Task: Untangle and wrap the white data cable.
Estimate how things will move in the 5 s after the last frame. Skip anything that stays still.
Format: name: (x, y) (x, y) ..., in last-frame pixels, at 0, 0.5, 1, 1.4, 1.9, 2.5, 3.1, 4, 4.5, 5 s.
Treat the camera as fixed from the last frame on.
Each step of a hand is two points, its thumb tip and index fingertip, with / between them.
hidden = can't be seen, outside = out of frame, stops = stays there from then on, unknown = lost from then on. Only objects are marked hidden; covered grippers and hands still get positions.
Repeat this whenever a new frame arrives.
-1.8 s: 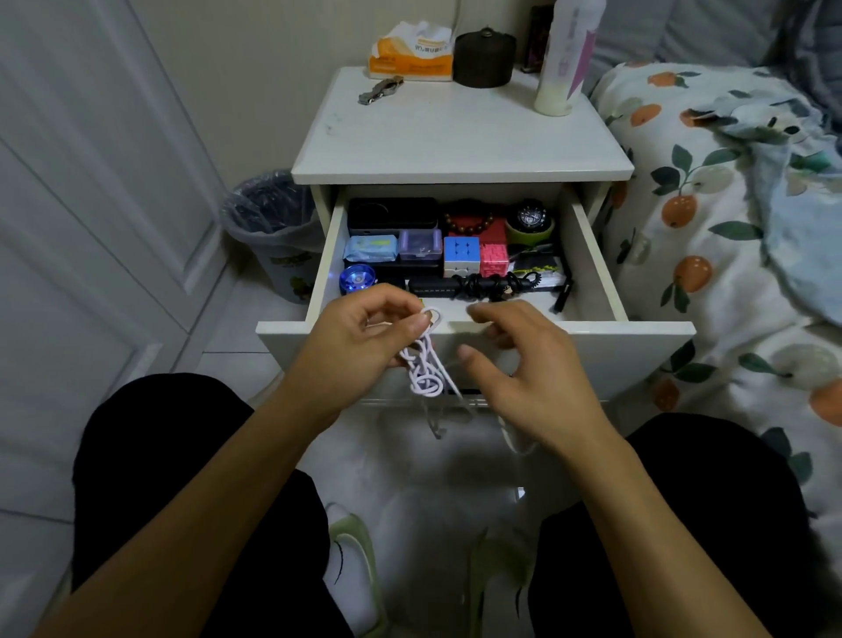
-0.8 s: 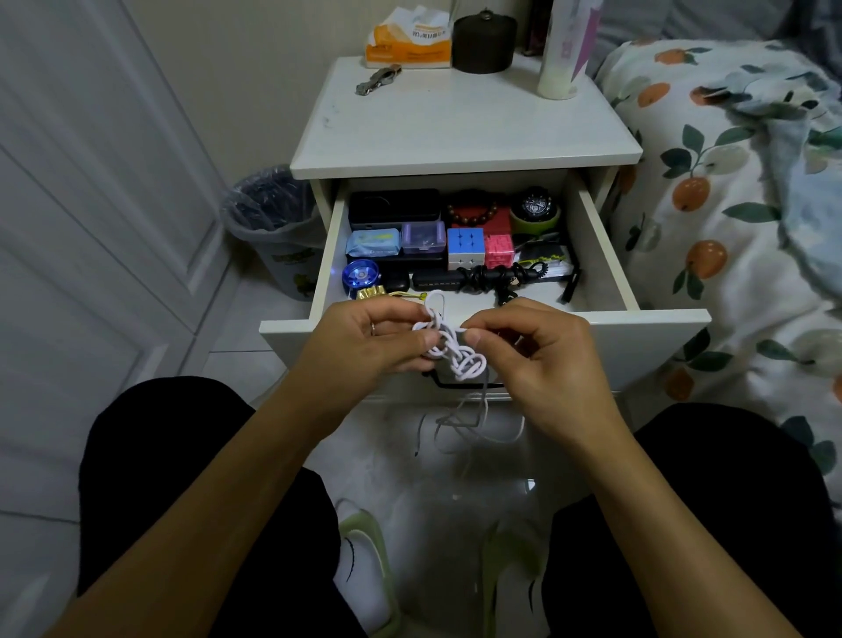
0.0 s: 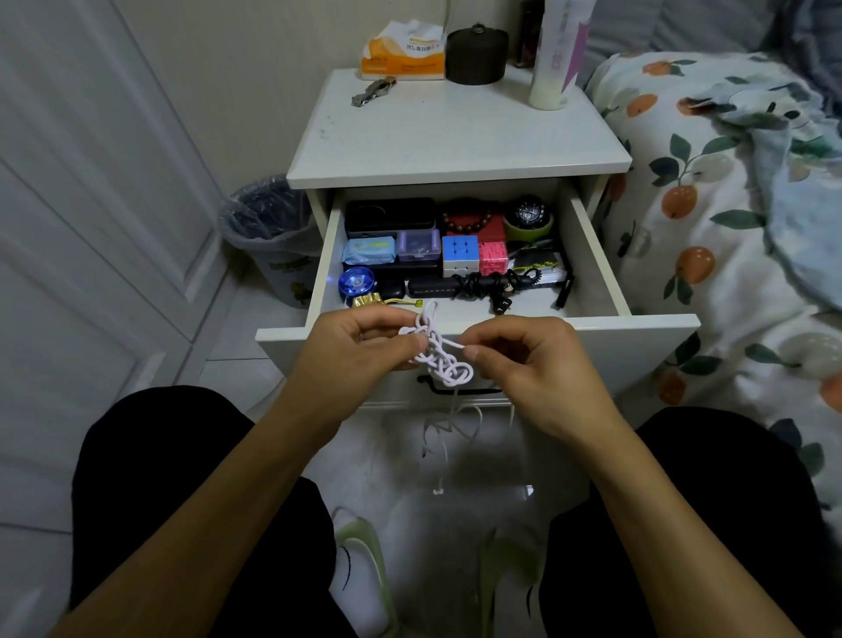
white data cable: (441, 357) (445, 365) (439, 389) (429, 372) (424, 388) (425, 379) (413, 324) (427, 329) (425, 318) (423, 317)
left hand: (421, 340)/(428, 321) (432, 352)/(436, 333) (444, 372)/(453, 351) (427, 372)/(434, 360) (418, 389)/(425, 383) (423, 382)/(432, 377) (419, 326)/(433, 317) (443, 331)/(450, 319) (440, 327)/(447, 318) (438, 326)/(444, 314)
right hand: (465, 349)/(455, 344) (450, 346)/(441, 341) (449, 355)/(446, 347) (454, 364)/(466, 371) (451, 389)/(447, 377) (467, 393)/(449, 375) (436, 303)/(446, 313) (445, 335)/(455, 356) (518, 302)/(507, 301) (509, 300)/(502, 289)

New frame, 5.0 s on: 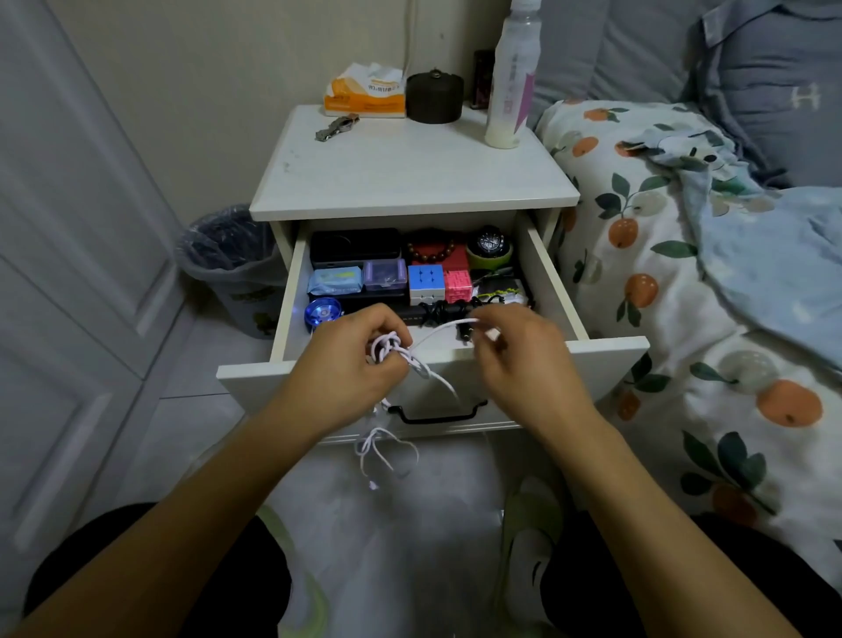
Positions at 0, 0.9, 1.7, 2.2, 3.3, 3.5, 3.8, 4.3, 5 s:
white data cable: (391, 347) (415, 352) (406, 400) (406, 378) (383, 403) (385, 402) (394, 388) (409, 424) (384, 366)
left hand: (406, 356)/(412, 344) (424, 348)/(437, 340) (404, 373)/(412, 355) (415, 356)/(417, 331) (390, 391)/(411, 372) (391, 391)/(406, 372) (393, 366)/(397, 349) (411, 382)/(436, 357) (365, 336)/(375, 339)
right hand: (475, 328)/(467, 317) (465, 330)/(453, 350) (471, 332)/(454, 331) (442, 362)/(428, 349) (440, 362)/(439, 377) (438, 363)/(438, 386) (432, 362)/(441, 372) (425, 379)/(428, 401) (426, 356)/(424, 360)

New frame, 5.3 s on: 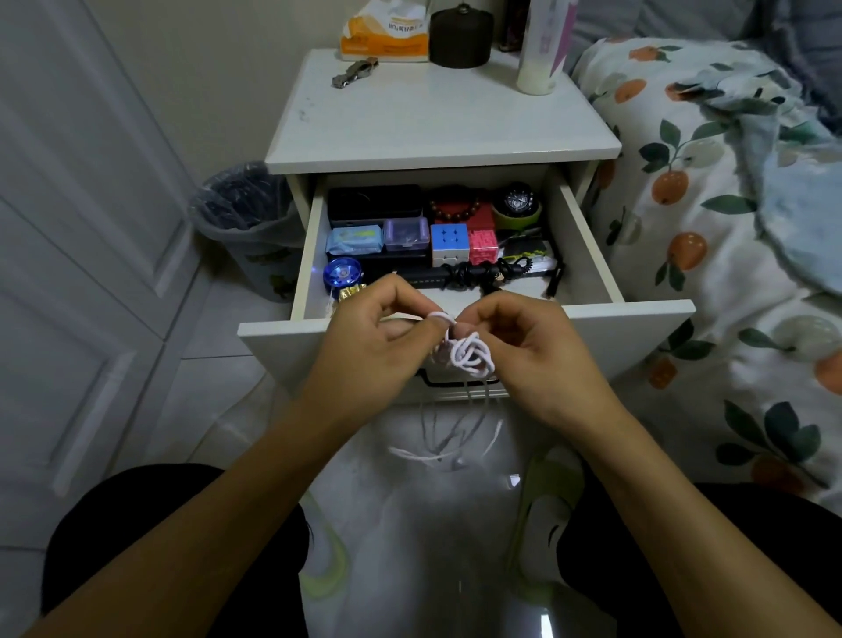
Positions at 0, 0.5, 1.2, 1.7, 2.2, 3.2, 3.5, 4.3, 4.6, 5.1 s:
white data cable: (467, 354) (438, 348) (507, 347) (488, 365) (438, 382) (467, 390) (465, 397) (475, 400) (460, 385) (444, 390)
left hand: (442, 320)/(437, 316) (438, 323)/(426, 332) (469, 343)/(464, 351) (433, 312)/(427, 338) (399, 281)/(413, 297) (408, 325)/(415, 319) (441, 342)/(451, 343) (429, 350)/(432, 340) (413, 337)/(418, 344) (440, 398)/(451, 379)
right hand: (455, 325)/(454, 332) (453, 337)/(460, 340) (485, 318)/(483, 319) (485, 306)/(477, 323) (439, 354)/(431, 370) (467, 367)/(468, 368) (459, 367)/(465, 368) (469, 371)/(467, 372) (472, 379)/(472, 382) (454, 370)/(458, 376)

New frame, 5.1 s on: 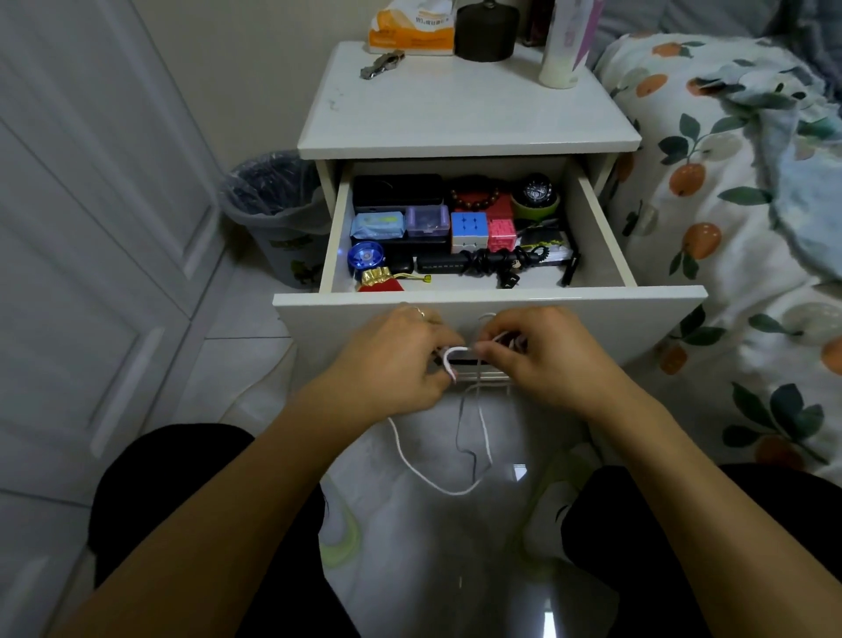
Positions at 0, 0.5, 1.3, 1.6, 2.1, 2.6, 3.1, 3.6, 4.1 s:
white data cable: (463, 362) (457, 372) (458, 390) (467, 384) (482, 383) (467, 320) (464, 347) (474, 357) (458, 452)
left hand: (459, 370)/(469, 353) (448, 328)/(469, 328) (387, 406)/(414, 366) (461, 399)/(457, 396) (466, 377)/(461, 346) (415, 281)/(387, 320) (410, 321)/(373, 342) (431, 445)/(407, 411) (412, 465)/(360, 433)
right hand: (473, 343)/(477, 349) (470, 334)/(464, 340) (474, 338)/(477, 364) (475, 329)/(475, 354) (460, 339)/(488, 369) (482, 315)/(488, 354) (478, 328)/(544, 351) (495, 343)/(510, 364) (499, 513)/(528, 486)

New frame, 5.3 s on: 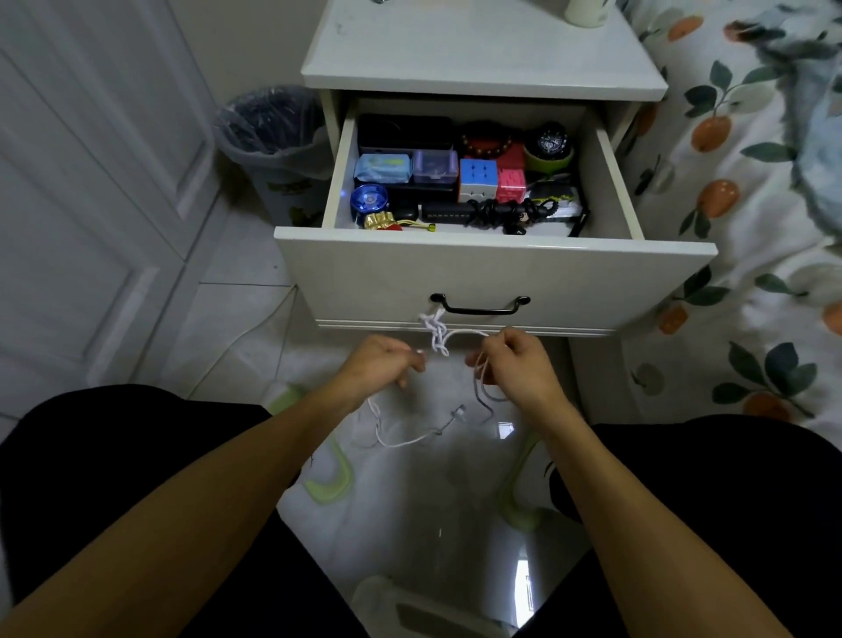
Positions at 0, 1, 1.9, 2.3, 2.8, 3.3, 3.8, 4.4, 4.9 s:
white data cable: (437, 332) (489, 245) (476, 239) (478, 241) (456, 250) (461, 250) (458, 256) (457, 265) (455, 274)
left hand: (423, 361)/(423, 370) (428, 240)/(443, 253) (431, 232)/(446, 221) (433, 236)/(445, 232) (434, 245)/(449, 250) (475, 246)/(461, 254) (441, 226)/(449, 239) (444, 236)/(446, 248) (449, 245)/(448, 256)
right hand: (489, 343)/(481, 357) (477, 262)/(471, 242) (486, 246)/(480, 235) (497, 224)/(491, 229) (472, 249)/(468, 232) (484, 252)/(477, 246) (482, 243)/(482, 252) (479, 240)/(478, 235) (472, 264)/(464, 247)

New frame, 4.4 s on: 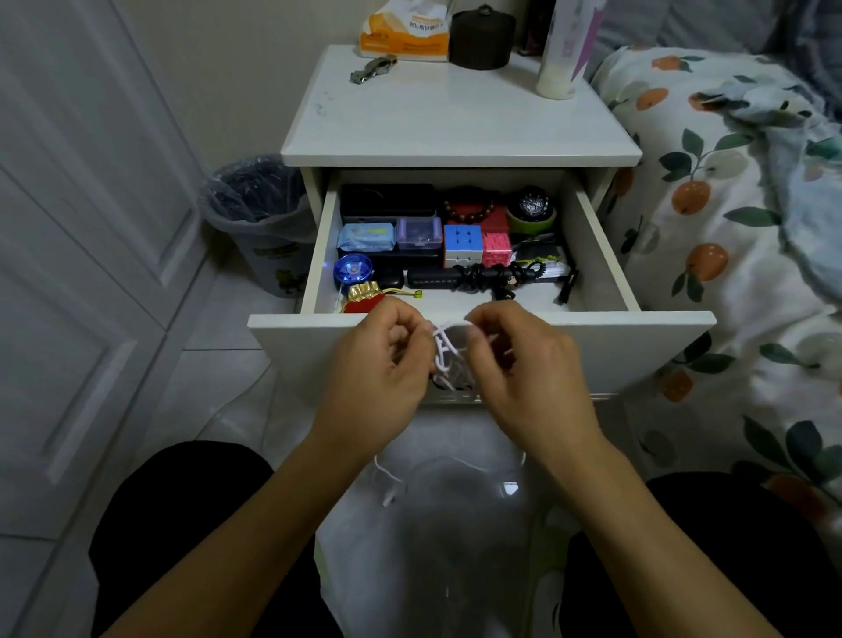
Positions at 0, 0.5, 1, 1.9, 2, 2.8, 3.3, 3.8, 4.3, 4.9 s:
white data cable: (443, 353) (441, 362) (444, 389) (450, 410) (453, 411) (456, 382) (460, 389) (455, 387) (456, 393) (452, 378)
left hand: (428, 323)/(430, 335) (433, 331)/(433, 342) (440, 334)/(439, 350) (454, 358)/(454, 371) (454, 359)/(455, 372) (453, 354)/(456, 368) (453, 353)/(459, 366) (454, 357)/(451, 368) (455, 361)/(459, 373) (446, 345)/(441, 356)
right hand: (466, 326)/(464, 319) (460, 350)/(450, 332) (469, 366)/(455, 337) (465, 382)/(462, 372) (479, 365)/(482, 375) (454, 379)/(459, 395) (479, 385)/(474, 357) (460, 386)/(457, 378) (458, 374)/(456, 380) (479, 360)/(479, 379)

